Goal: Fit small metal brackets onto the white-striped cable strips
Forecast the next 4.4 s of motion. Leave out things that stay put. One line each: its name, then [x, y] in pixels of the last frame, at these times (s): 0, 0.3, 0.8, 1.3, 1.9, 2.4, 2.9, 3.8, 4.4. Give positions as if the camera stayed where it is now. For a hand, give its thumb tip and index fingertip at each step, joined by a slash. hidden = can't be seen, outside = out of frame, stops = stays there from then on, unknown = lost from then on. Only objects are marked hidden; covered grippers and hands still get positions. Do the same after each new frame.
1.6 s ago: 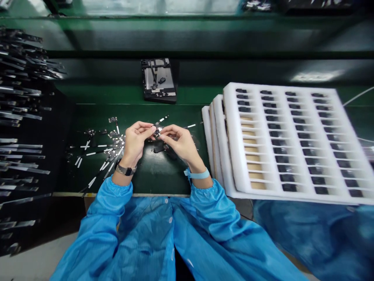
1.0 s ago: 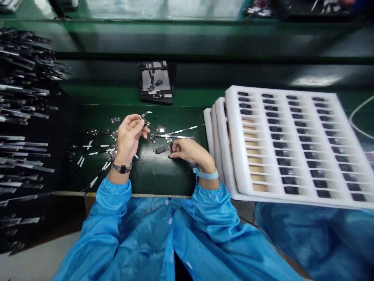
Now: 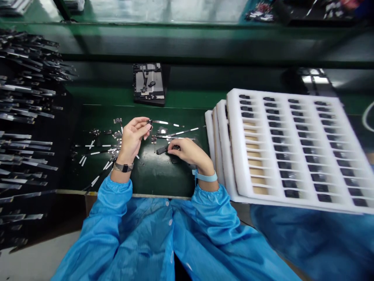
white-striped cable strip: [163, 123] [161, 125] [140, 123] [148, 159] [158, 160] [156, 162] stops
left hand: [153, 126]/[148, 120] [151, 125]/[147, 119] [121, 112]/[121, 112] [152, 139]/[154, 137] [164, 145]/[163, 141] [163, 146]/[163, 144] [164, 144]/[163, 142] [165, 149]/[162, 147] [165, 150]/[162, 146]
right hand: [169, 151]/[169, 153] [168, 150]/[167, 148] [168, 147]/[169, 151] [168, 146]/[168, 149] [165, 146]/[163, 149] [166, 149]/[163, 152] [166, 147]/[162, 149] [161, 150]/[163, 151] [162, 152]/[164, 152]

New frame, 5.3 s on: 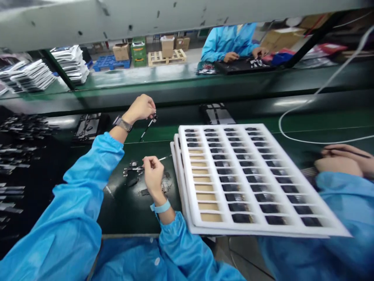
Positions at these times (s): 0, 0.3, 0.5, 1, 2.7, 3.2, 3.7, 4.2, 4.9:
white-striped cable strip: [149, 126] hidden hidden hidden hidden hidden hidden hidden [118, 151]
left hand: [156, 113]/[154, 113] [206, 84]/[210, 84] [220, 101]/[227, 99] [224, 105]/[229, 105] [216, 120]/[215, 116] [194, 102]/[194, 104] [94, 159]/[96, 163] [128, 198]/[130, 199] [135, 186]/[133, 186]
right hand: [145, 158]/[143, 164] [189, 137]/[179, 150] [316, 131]/[322, 139] [333, 141]/[328, 142] [325, 140]/[328, 140] [169, 146]/[164, 148] [147, 163]/[147, 167] [163, 183]/[163, 177] [163, 178]/[163, 174]

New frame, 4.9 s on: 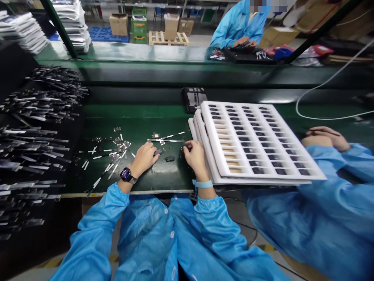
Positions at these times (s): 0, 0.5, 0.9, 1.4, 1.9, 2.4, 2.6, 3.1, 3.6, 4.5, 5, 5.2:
white-striped cable strip: hidden hidden hidden [123, 140] [118, 126] [132, 119] [138, 115] [151, 124] [148, 124] [152, 124] stops
left hand: [158, 155]/[156, 155] [115, 141]/[115, 141] [119, 133]/[118, 130] [117, 133]/[116, 131] [108, 118]/[108, 114] [131, 124]/[128, 120] [136, 125]/[132, 123] [142, 125]/[141, 129] [144, 126]/[142, 128] [151, 129]/[146, 131] [154, 131]/[149, 134] [154, 131]/[148, 134]
right hand: [185, 148]/[184, 145] [181, 151]/[182, 150] [182, 150]/[182, 152] [183, 149]/[183, 149] [178, 150]/[178, 149] [161, 133]/[161, 133] [155, 132]/[154, 129] [152, 136]/[152, 139] [149, 139]/[151, 143] [152, 136]/[154, 140] stops

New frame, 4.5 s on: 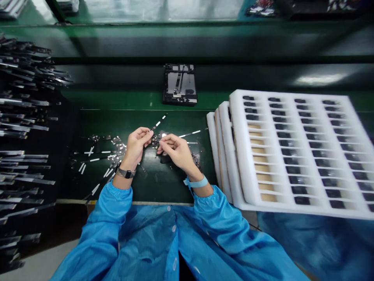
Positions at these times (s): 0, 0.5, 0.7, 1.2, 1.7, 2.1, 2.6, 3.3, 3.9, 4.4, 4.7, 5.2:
white-striped cable strip: [158, 124] [159, 126] [159, 126] [160, 126] [159, 126] [158, 125] [159, 127] [164, 129] [164, 130] [153, 124] [154, 124] [161, 131]
left hand: [156, 132]/[150, 132] [160, 135]/[153, 136] [160, 135]/[153, 137] [160, 135]/[152, 137] [160, 135]/[152, 137] [159, 135]/[151, 136] [161, 137]/[152, 138] [165, 139]/[156, 140] [163, 137]/[153, 137] [153, 128]/[143, 130] [154, 129]/[145, 131] [156, 133]/[150, 133]
right hand: [158, 142]/[160, 144] [160, 140]/[162, 143] [160, 140]/[162, 143] [161, 139]/[162, 143] [160, 140]/[160, 142] [161, 139]/[162, 141] [161, 141]/[161, 143] [162, 144]/[164, 145] [171, 146]/[172, 143] [178, 163]/[180, 162] [183, 157]/[183, 159] [177, 150]/[173, 149]

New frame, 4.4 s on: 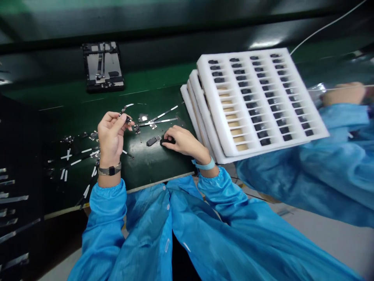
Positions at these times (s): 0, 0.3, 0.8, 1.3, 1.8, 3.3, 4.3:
white-striped cable strip: [127, 108] [129, 108] [138, 114] [114, 127] [145, 150] [145, 158] [146, 158]
left hand: [128, 112]/[119, 118] [130, 113]/[121, 118] [133, 116]/[127, 118] [72, 133]/[84, 141] [138, 137]/[140, 140] [144, 138]/[140, 139] [147, 139]/[141, 139]
right hand: [164, 143]/[165, 142] [167, 136]/[167, 138] [159, 130]/[155, 130] [151, 119]/[150, 122] [147, 123]/[146, 125] [144, 140]/[145, 144] [142, 143]/[145, 143]

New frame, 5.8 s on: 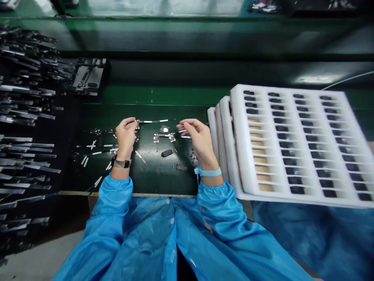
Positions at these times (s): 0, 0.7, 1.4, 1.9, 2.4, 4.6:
white-striped cable strip: [148, 122] [152, 129] stops
left hand: [138, 122]/[136, 120] [128, 129]/[127, 125] [120, 139]/[116, 136] [136, 144]/[132, 141] [139, 148]/[135, 147] [176, 153]/[183, 146]
right hand: [184, 122]/[179, 123] [172, 138]/[171, 137] [178, 167]/[180, 162] [177, 160]/[176, 164] [180, 162]/[176, 158] [171, 144]/[177, 124]

